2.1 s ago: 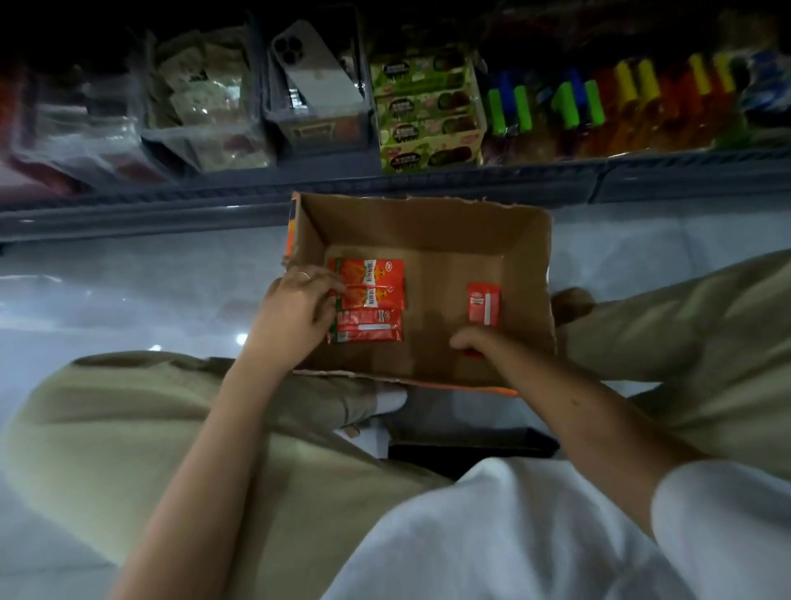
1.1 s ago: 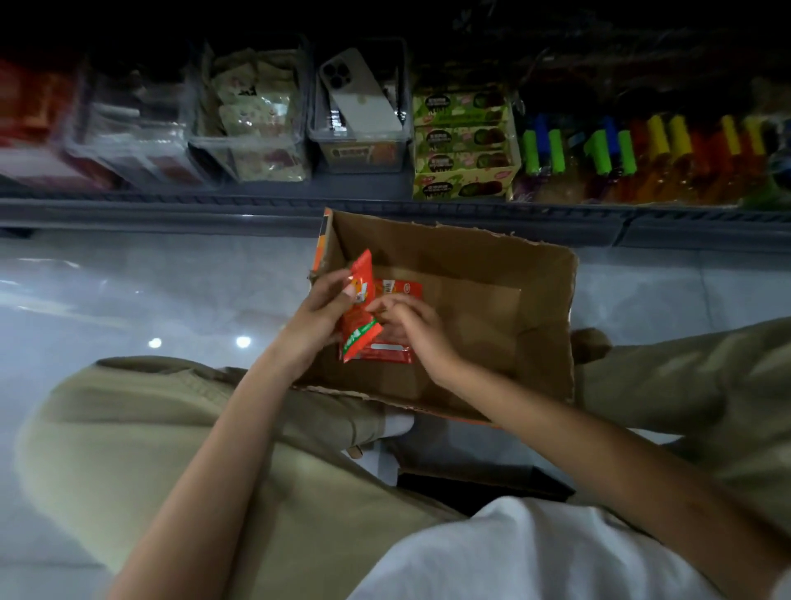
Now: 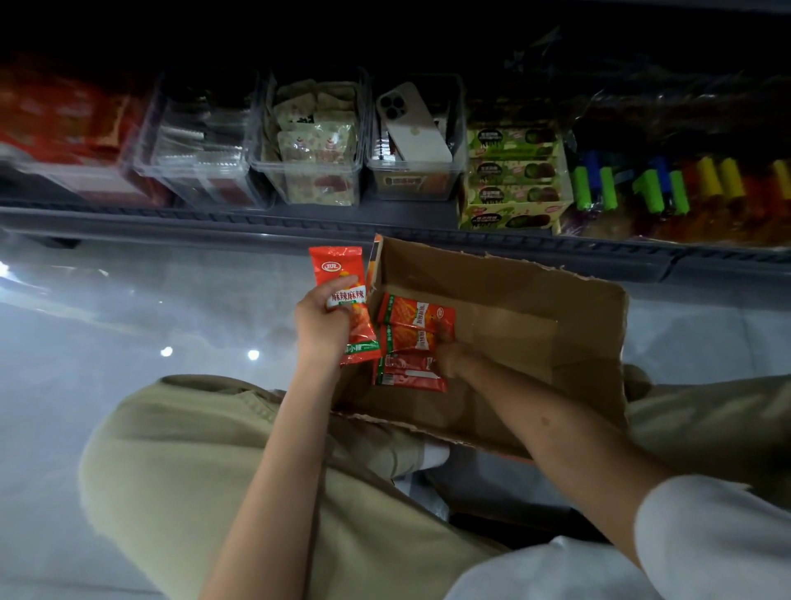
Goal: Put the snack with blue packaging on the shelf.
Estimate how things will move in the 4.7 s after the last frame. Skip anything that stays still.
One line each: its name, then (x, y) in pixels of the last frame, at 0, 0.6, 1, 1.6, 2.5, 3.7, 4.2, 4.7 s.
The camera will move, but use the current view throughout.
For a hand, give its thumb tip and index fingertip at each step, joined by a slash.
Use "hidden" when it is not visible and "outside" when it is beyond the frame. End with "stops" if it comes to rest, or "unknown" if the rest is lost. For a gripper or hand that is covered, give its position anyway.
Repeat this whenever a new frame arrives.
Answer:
red snack packet: (345, 304) (371, 311) (444, 323) (592, 294) hidden outside hidden hidden
red snack packet: (417, 313) (443, 349) (489, 381) (648, 290) outside outside outside outside
left hand: (343, 300)/(352, 273) (375, 293)/(380, 292) (467, 306)/(474, 317) (669, 288)/(656, 216) outside outside outside outside
right hand: (426, 363)/(425, 316) (482, 351)/(455, 340) (543, 347)/(509, 346) (677, 257)/(711, 235) outside outside outside outside

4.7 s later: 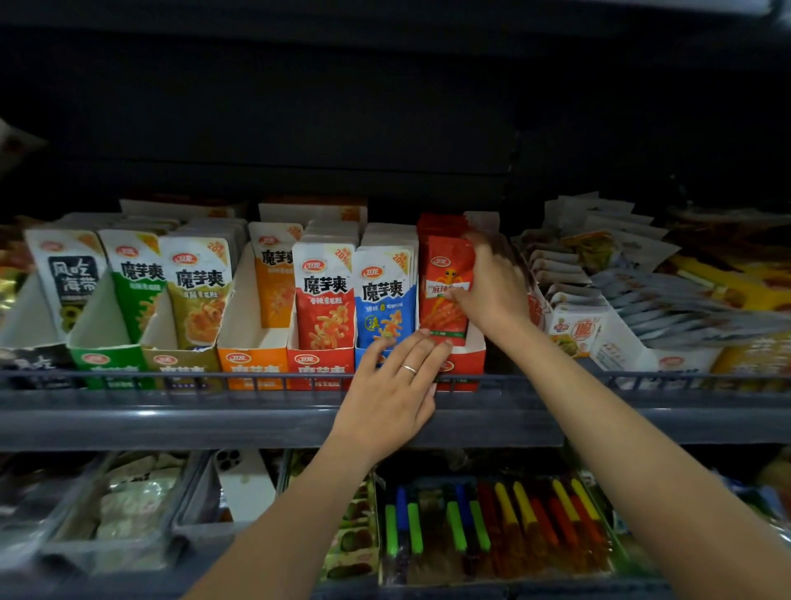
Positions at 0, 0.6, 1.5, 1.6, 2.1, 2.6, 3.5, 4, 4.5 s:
left hand: (430, 379)/(437, 338) (429, 379)/(436, 342) (334, 564)/(383, 512) outside outside outside outside outside outside
right hand: (444, 289)/(467, 234) (445, 292)/(453, 286) (424, 462)/(415, 462) (378, 547)/(369, 550) outside outside outside outside outside

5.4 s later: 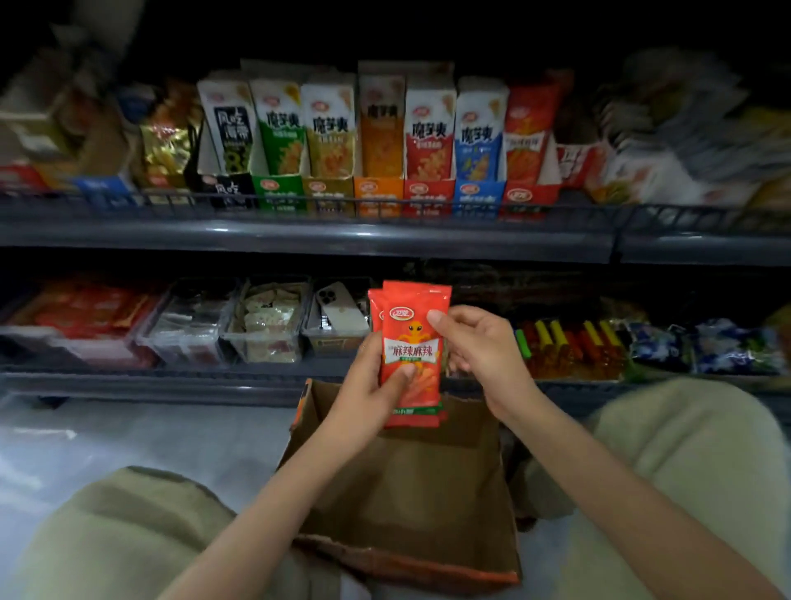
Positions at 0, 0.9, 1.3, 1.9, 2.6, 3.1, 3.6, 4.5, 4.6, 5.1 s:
red snack packet: (393, 356) (586, 94) (563, 96) hidden hidden hidden hidden hidden hidden hidden
red snack packet: (414, 350) (613, 102) (555, 112) (525, 138) (526, 141) (527, 144) (527, 140) (528, 140) (527, 141) (533, 132)
left hand: (417, 363)/(416, 330) (523, 189)/(515, 126) (518, 183)/(498, 180) (515, 184)/(502, 181) stops
right hand: (430, 313)/(431, 327) (589, 113)/(621, 82) (548, 120)/(568, 89) (517, 160)/(527, 85) (507, 155)/(532, 108) (549, 64)/(529, 89) (509, 151)/(548, 58) (527, 150)/(535, 119) (528, 151)/(526, 120) (529, 141)/(511, 126)

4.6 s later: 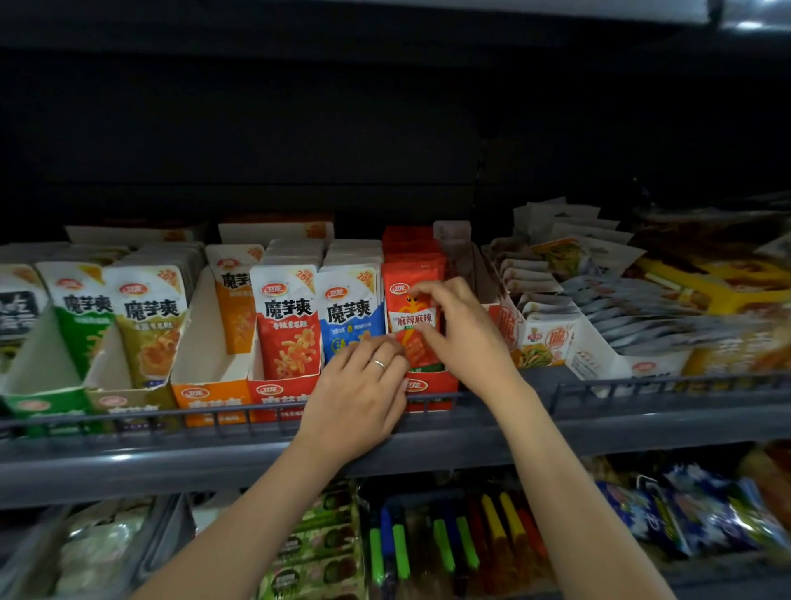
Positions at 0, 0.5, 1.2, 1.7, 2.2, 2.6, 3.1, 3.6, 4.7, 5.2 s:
red snack packet: (414, 313) (418, 303) (419, 309) (416, 300) (422, 294) (411, 295) stops
red display box: (426, 377) (426, 377) (418, 376) (415, 359) (428, 356) (414, 354) (410, 350) stops
left hand: (404, 372)/(394, 366) (403, 374)/(394, 365) (387, 365)/(380, 350) (392, 369)/(382, 351) (394, 370)/(385, 353) (393, 370)/(386, 351) (392, 371)/(386, 351) (389, 374)/(384, 370) (317, 387)/(329, 353) (318, 388)/(324, 356)
right hand: (417, 324)/(409, 289) (415, 314)/(393, 297) (417, 369)/(398, 357) (413, 354)/(395, 339) (434, 365)/(406, 355) (401, 364)/(390, 353) (395, 359)/(388, 301) (388, 361)/(394, 298) (365, 337)/(343, 324) (327, 362)/(329, 366)

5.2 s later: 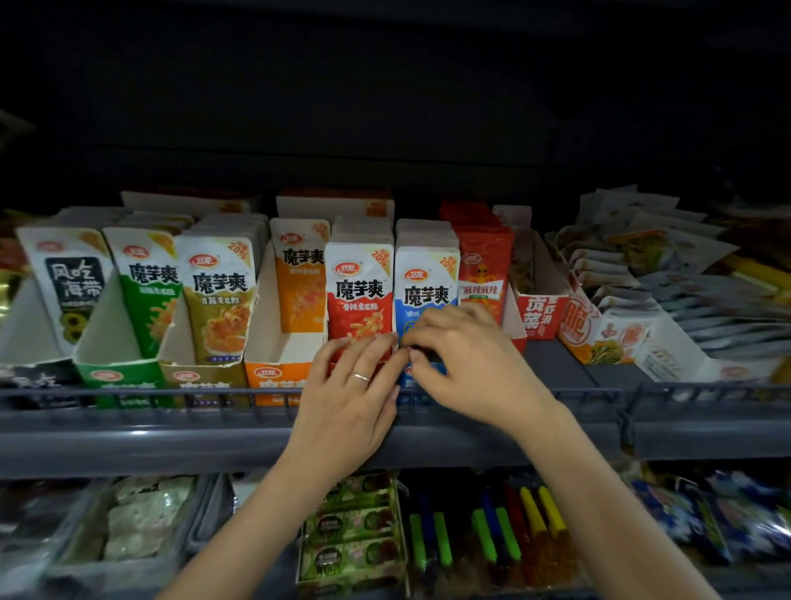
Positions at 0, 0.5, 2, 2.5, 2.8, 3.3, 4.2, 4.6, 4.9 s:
left hand: (394, 374)/(399, 341) (394, 379)/(399, 340) (326, 374)/(336, 355) (322, 369)/(329, 357) (323, 361)/(328, 343) (321, 352)/(316, 339) (267, 364)/(259, 358) (268, 361)/(272, 355) (263, 364)/(267, 366)
right hand: (410, 349)/(402, 352) (429, 378)/(413, 353) (330, 338)/(334, 338) (354, 320)/(335, 299) (332, 368)/(340, 334) (351, 362)/(366, 344) (373, 352)/(376, 314) (332, 307)/(298, 294) (304, 288)/(294, 270)

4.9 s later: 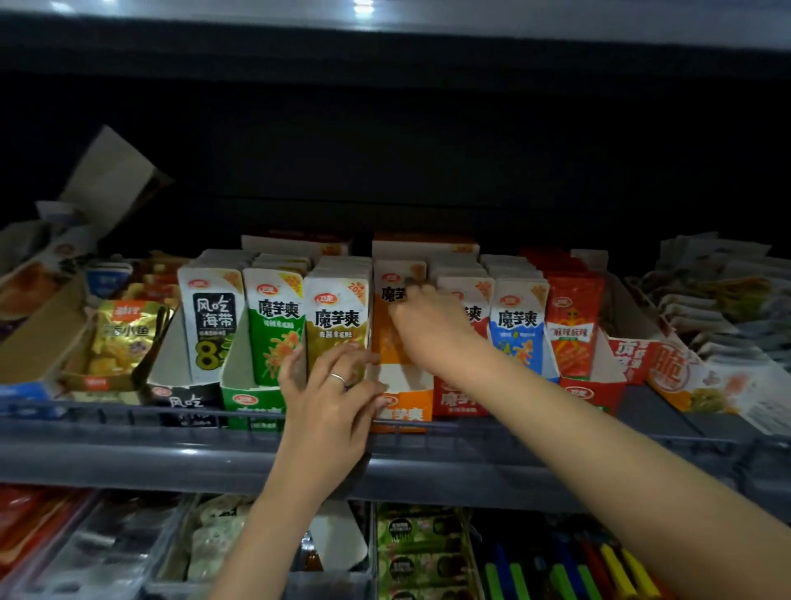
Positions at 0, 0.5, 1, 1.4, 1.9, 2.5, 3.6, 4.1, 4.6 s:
left hand: (381, 396)/(381, 398) (380, 398)/(381, 403) (374, 397)/(379, 389) (369, 396)/(380, 380) (374, 390)/(372, 378) (375, 390)/(373, 370) (308, 399)/(304, 394) (317, 395)/(321, 378) (255, 390)/(250, 366)
right hand: (408, 326)/(396, 308) (395, 329)/(377, 305) (416, 409)/(416, 374) (429, 377)/(423, 358) (465, 337)/(475, 289) (485, 348)/(485, 317) (299, 333)/(305, 351) (353, 388)/(351, 376) (298, 342)/(304, 326)

